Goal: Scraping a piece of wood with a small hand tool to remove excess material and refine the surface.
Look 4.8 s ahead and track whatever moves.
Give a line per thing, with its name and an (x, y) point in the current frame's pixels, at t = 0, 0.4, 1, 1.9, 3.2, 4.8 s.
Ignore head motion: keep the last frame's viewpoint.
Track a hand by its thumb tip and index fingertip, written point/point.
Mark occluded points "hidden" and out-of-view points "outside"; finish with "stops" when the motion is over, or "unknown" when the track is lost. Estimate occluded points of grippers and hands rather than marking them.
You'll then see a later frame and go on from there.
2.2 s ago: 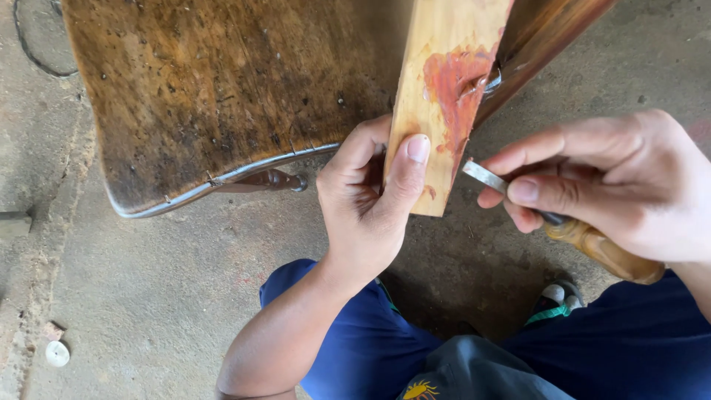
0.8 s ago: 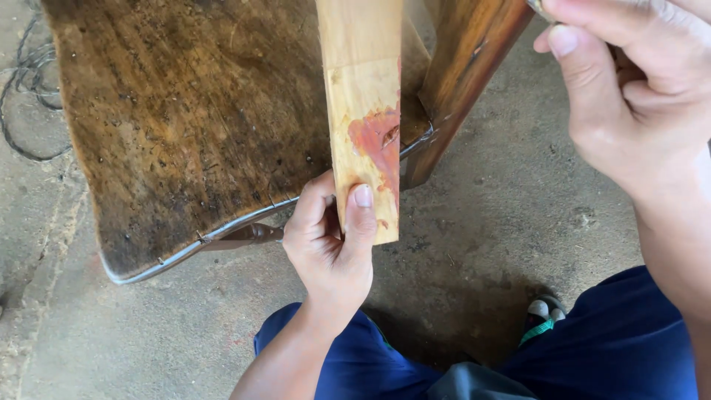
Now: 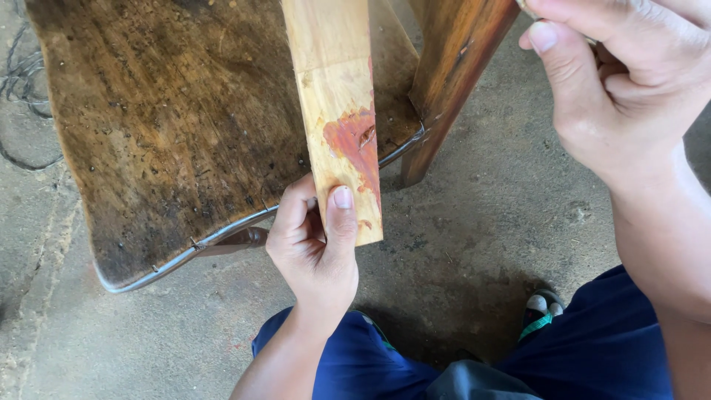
pale wooden slat with reddish filler: (334, 89) (331, 90) (333, 92) (354, 121) (352, 145) (343, 105)
small chisel with yellow handle: (527, 8) (526, 13) (526, 143) (464, 214) (466, 233) hidden
left hand: (339, 195)/(342, 186) (338, 195)/(340, 189) (341, 198)/(339, 188) (348, 203)/(341, 189) (333, 211)/(343, 198) (335, 199)/(338, 189)
right hand: (543, 12)/outside (540, 14)/(531, 5) (516, 50)/(532, 19) (417, 190)/(404, 174) (428, 213)/(402, 197) unknown

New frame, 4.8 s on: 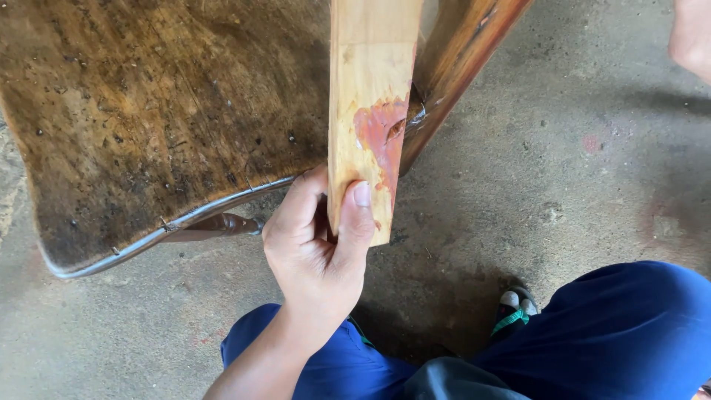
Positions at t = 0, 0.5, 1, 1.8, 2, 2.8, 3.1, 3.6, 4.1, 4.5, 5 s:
pale wooden slat with reddish filler: (371, 87) (374, 81) (352, 66) (353, 61) (359, 65) outside (370, 205) outside hidden hidden hidden
small chisel with yellow handle: hidden hidden hidden (547, 112) (560, 120) (517, 212) (593, 246) outside hidden hidden hidden
left hand: (357, 191)/(355, 181) (359, 189)/(354, 175) (350, 194)/(342, 182) (358, 197)/(346, 178) (365, 200)/(353, 181) (227, 135)/(253, 123) (460, 300)/(443, 269) outside unknown

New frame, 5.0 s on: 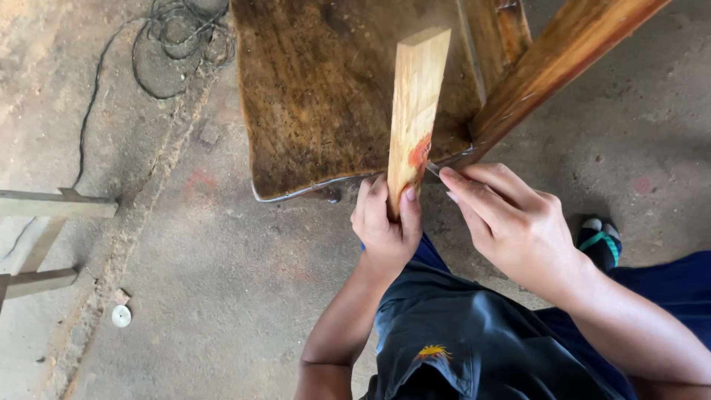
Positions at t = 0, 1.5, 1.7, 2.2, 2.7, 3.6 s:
pale wooden slat with reddish filler: (414, 120) (462, 132) (460, 129) (435, 157) (423, 163) (419, 162)
small chisel with yellow handle: (439, 172) (551, 199) (549, 204) (632, 81) (663, 59) (636, 38)
left hand: (408, 192)/(393, 178) (436, 198)/(433, 195) (436, 196)/(433, 193) (422, 205)/(421, 207) (412, 209)/(413, 204) (410, 205)/(411, 203)
right hand: (456, 190)/(444, 173) (510, 183)/(491, 181) (509, 189)/(487, 186) (636, 89)/(631, 70) (657, 49)/(657, 28) (636, 51)/(636, 43)

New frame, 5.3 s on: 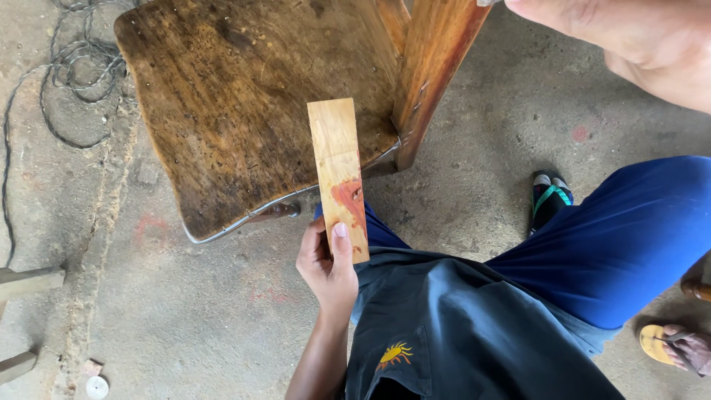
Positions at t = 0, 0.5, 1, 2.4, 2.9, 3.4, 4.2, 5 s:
pale wooden slat with reddish filler: (339, 178) (336, 178) (332, 180) (354, 176) (312, 278) (301, 248) hidden hidden
small chisel with yellow handle: hidden hidden hidden hidden hidden (449, 241) outside hidden
left hand: (335, 227)/(341, 225) (332, 227)/(340, 225) (334, 228)/(336, 223) (348, 229)/(348, 226) (312, 309)/(331, 298) (321, 288)/(331, 276) unknown

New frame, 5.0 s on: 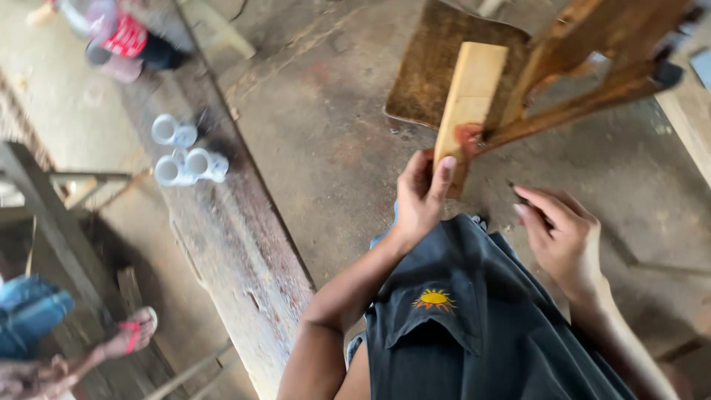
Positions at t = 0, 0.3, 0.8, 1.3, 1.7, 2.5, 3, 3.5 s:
pale wooden slat with reddish filler: (468, 114) (484, 141) (493, 151) (518, 142) (519, 141) (513, 140) (518, 142) (512, 140)
small chisel with yellow handle: (535, 209) (507, 192) (525, 191) (548, 190) (532, 186) (596, 226) (599, 209) (527, 181)
left hand: (448, 163)/(449, 163) (462, 187)/(457, 179) (473, 183)/(476, 186) (492, 186)/(486, 181) (495, 190)/(485, 179) (484, 176)/(482, 177) (488, 181)/(482, 181) (476, 172)/(478, 179)
right hand: (520, 206)/(517, 191) (510, 202)/(503, 192) (532, 204)/(525, 191) (553, 208)/(545, 193) (538, 202)/(528, 194) (551, 198)/(542, 191) (558, 186)/(542, 176) (538, 190)/(530, 187)

